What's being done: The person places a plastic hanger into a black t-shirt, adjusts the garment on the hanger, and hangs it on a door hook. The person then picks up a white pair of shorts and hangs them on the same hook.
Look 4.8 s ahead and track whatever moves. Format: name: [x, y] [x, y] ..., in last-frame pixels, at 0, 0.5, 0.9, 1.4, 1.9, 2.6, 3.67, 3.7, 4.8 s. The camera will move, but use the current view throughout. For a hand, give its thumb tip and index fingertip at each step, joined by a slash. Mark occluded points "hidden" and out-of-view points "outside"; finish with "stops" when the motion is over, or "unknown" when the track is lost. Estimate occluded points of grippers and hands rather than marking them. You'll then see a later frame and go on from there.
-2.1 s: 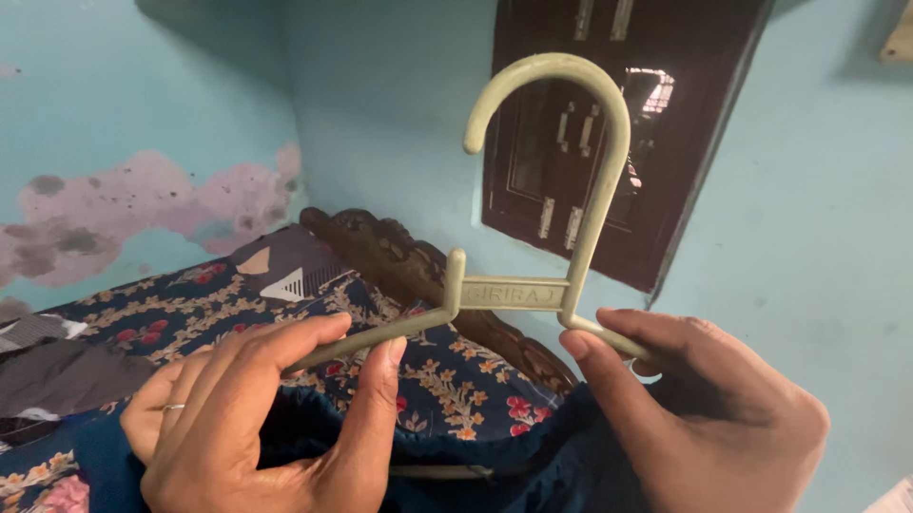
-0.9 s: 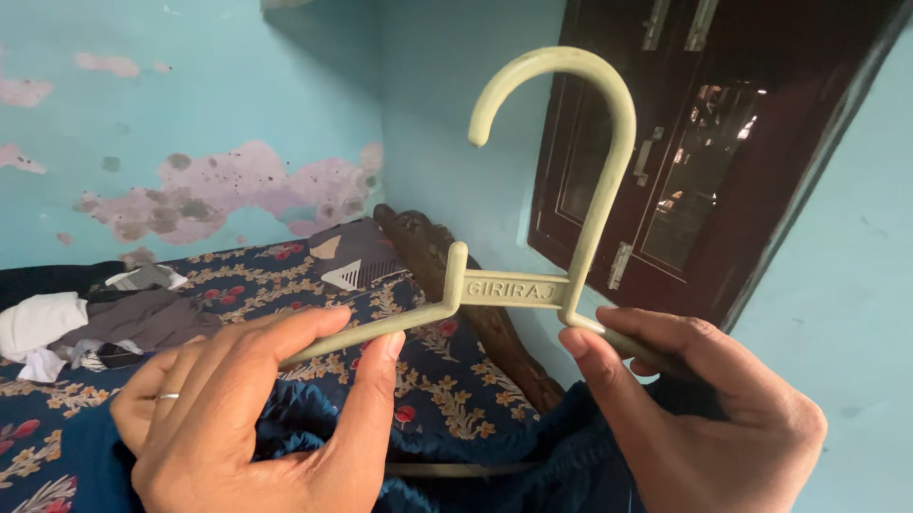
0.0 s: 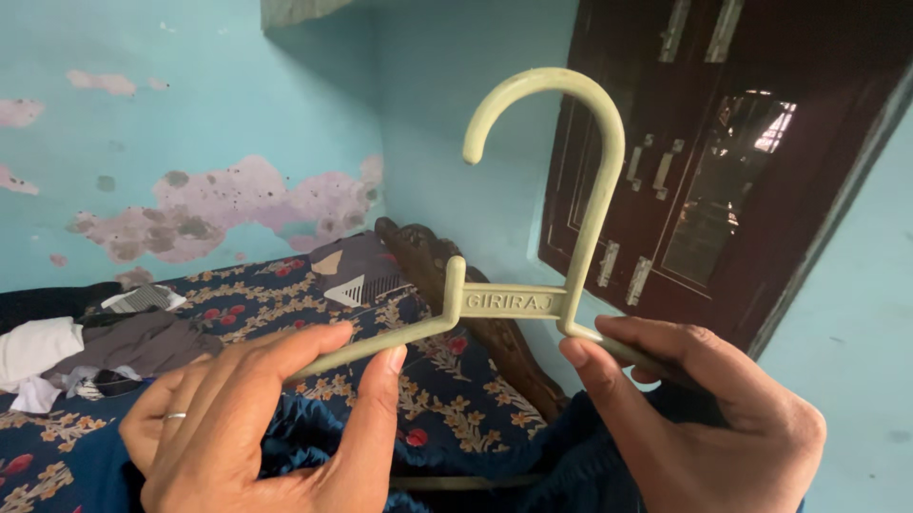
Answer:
pale green plastic hanger: [509, 302] [423, 284] [357, 283] [343, 250] [358, 220] [332, 214] [13, 287] [3, 291] outside
blue garment with elastic edge: [499, 473] [403, 444] [339, 431] [344, 373] [383, 324] [384, 324] [146, 345] [140, 346] [39, 369]
left hand: [386, 369]/[336, 340] [306, 349]/[253, 319] [246, 356]/[187, 324] [246, 326]/[189, 302] [281, 286]/[240, 270] [308, 251]/[276, 254] outside outside outside
right hand: [583, 349]/[612, 328] [497, 327]/[526, 308] [422, 319]/[449, 295] [398, 277]/[414, 254] [412, 241]/[424, 223] [382, 229]/[389, 210] [173, 273]/[178, 241] [168, 275]/[172, 242] [93, 302]/[109, 276]

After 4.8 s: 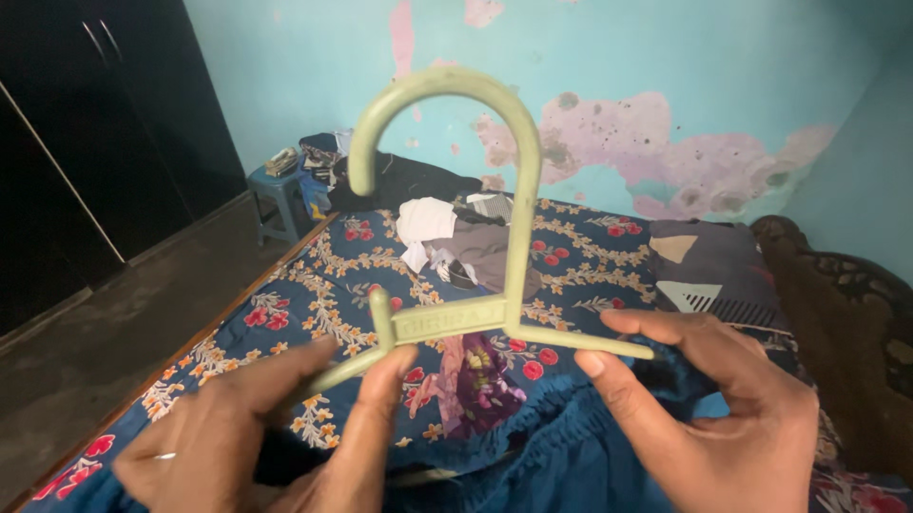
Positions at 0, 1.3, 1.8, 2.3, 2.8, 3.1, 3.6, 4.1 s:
pale green plastic hanger: [448, 319] [449, 310] [459, 363] [504, 410] [591, 475] outside outside outside
blue garment with elastic edge: [528, 463] [527, 411] [537, 402] [540, 482] outside outside outside outside
left hand: [394, 381]/[316, 355] [380, 395]/[305, 362] [392, 430]/[365, 395] [479, 455]/[440, 457] outside outside outside outside
right hand: [594, 357]/[623, 320] [561, 329]/[573, 297] [547, 357]/[556, 333] [568, 401]/[574, 384] [631, 447]/[635, 426] [687, 487]/[693, 464] outside/[706, 507] outside

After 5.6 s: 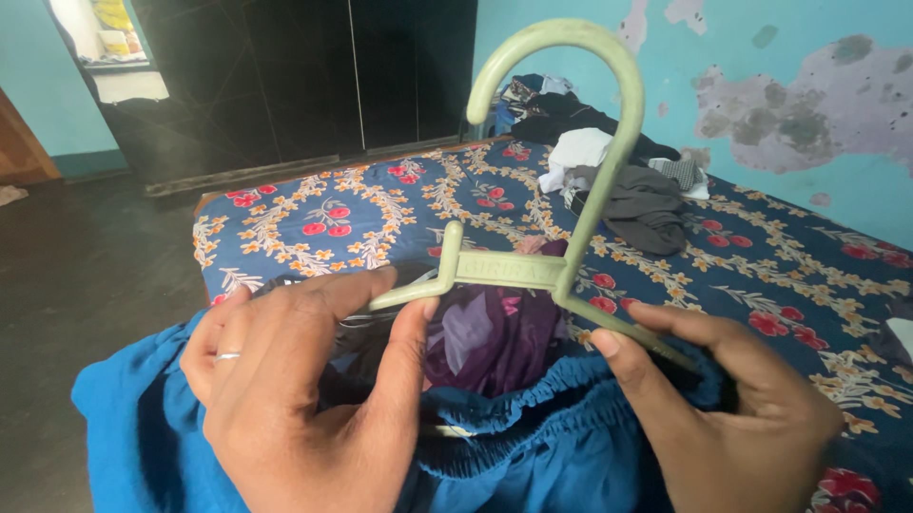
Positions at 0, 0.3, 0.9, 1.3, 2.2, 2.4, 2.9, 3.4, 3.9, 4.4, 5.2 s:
pale green plastic hanger: [508, 269] [519, 281] [479, 289] [476, 290] [469, 286] [463, 293] [495, 299] [522, 291] [560, 286] [612, 311] [639, 329]
blue garment with elastic edge: [499, 456] [504, 459] [478, 464] [471, 465] [481, 432] [477, 428] [471, 476] [464, 489] [464, 454] [453, 451] [454, 448]
left hand: [419, 312]/[380, 291] [438, 320]/[397, 300] [395, 336]/[344, 308] [389, 337]/[343, 313] [379, 328]/[331, 310] [378, 338]/[332, 313] [398, 331]/[340, 314] [331, 329]/[301, 277] [339, 294]/[247, 257] [312, 305]/[272, 280] [258, 308]/[271, 291]
right hand: [614, 333]/[641, 310] [614, 342]/[638, 320] [581, 346]/[604, 319] [579, 347]/[601, 317] [572, 344]/[591, 319] [565, 350]/[584, 325] [565, 345]/[582, 323] [583, 333]/[603, 317] [614, 326]/[632, 312] [608, 324]/[629, 315] [608, 333]/[643, 310]

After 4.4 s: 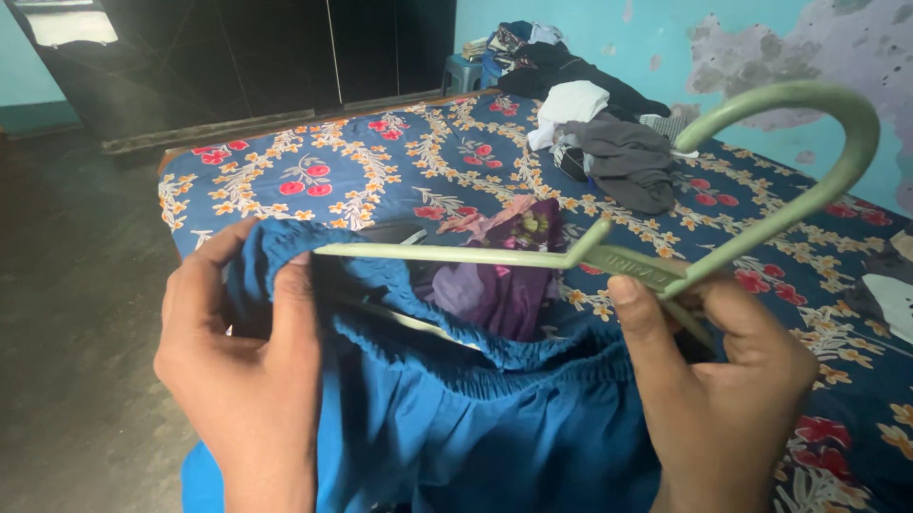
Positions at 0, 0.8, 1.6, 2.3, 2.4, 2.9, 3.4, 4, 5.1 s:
pale green plastic hanger: [628, 269] [656, 288] [721, 271] [613, 264] [608, 271] [638, 281] [606, 278] [579, 238] [605, 272]
blue garment with elastic edge: [456, 420] [456, 416] [472, 426] [496, 418] [489, 431] [471, 426] stops
left hand: [294, 267]/[246, 240] [232, 271]/[246, 252] [295, 282]/[308, 248] [357, 277]/[330, 221] [361, 277]/[316, 224] [387, 274]/[397, 246] [356, 265]/[359, 259] [339, 264]/[345, 257] [357, 276]/[369, 258]
right hand: [624, 283]/[646, 273] [622, 293]/[660, 268] [689, 280]/[702, 274] [620, 292]/[623, 264] [613, 299]/[619, 267] [643, 310]/[647, 276] [614, 306]/[613, 264] [603, 288]/[597, 273] [594, 289]/[596, 276]

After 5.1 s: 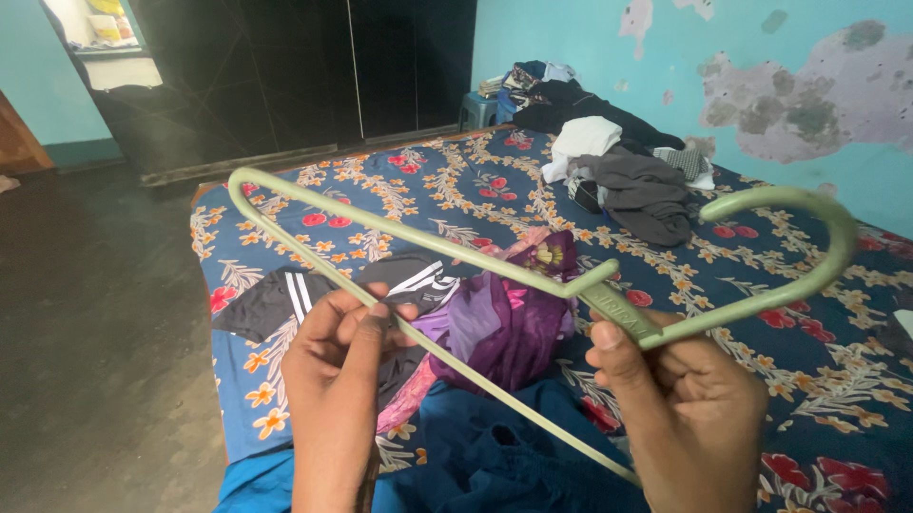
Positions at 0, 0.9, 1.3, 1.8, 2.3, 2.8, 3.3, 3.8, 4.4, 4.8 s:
pale green plastic hanger: [615, 311] [602, 290] [588, 278] [574, 283] [559, 284] [556, 287] [545, 294] [516, 299] [474, 273] [465, 270]
left hand: [375, 311]/[387, 294] [395, 295]/[404, 276] [394, 285]/[403, 268] [393, 282]/[384, 258] [399, 273]/[340, 236] [391, 278]/[350, 249] [398, 277]/[357, 249] [422, 288]/[399, 256] [397, 293]/[397, 280] [392, 298]/[391, 289]
right hand: [604, 328]/[607, 314] [593, 303]/[596, 292] [586, 288]/[587, 277] [573, 286]/[573, 282] [560, 289]/[566, 282] [561, 295]/[560, 292] [548, 307]/[550, 295] [516, 314]/[520, 297] [483, 279]/[487, 259] [485, 273]/[486, 263]

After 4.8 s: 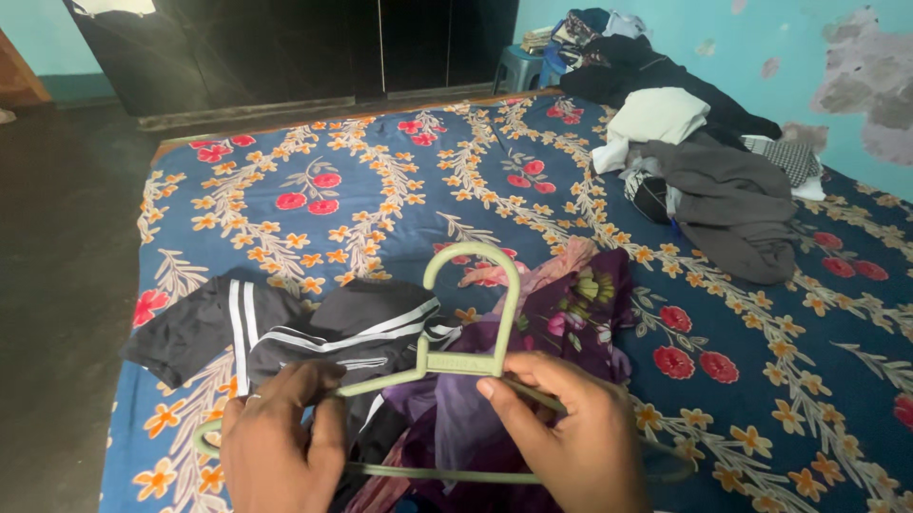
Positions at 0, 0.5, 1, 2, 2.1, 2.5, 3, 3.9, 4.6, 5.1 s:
pale green plastic hanger: [461, 365] [459, 339] [445, 341] [468, 333] [467, 333] [469, 334] [494, 319] [544, 306] [519, 320] [501, 378]
black t-shirt with white stripes: [311, 342] [311, 342] [311, 342] [311, 342] [311, 342] [306, 352] [278, 357] [273, 360] [268, 351] [289, 362]
left hand: [332, 399]/[335, 380] [362, 336]/[354, 333] [361, 334]/[355, 338] [427, 285]/[431, 332] [429, 286]/[431, 331] [422, 307]/[410, 322] [369, 312]/[351, 298] [356, 281]/[328, 270] [369, 311]/[366, 293] [382, 289]/[381, 281]
right hand: [493, 386]/[499, 362] [487, 354]/[499, 344] [469, 351]/[478, 340] [491, 344]/[498, 333] [491, 343]/[498, 333] [491, 346]/[498, 334] [516, 334]/[529, 321] [565, 325]/[581, 313] [521, 339]/[518, 316] [501, 371]/[501, 353]

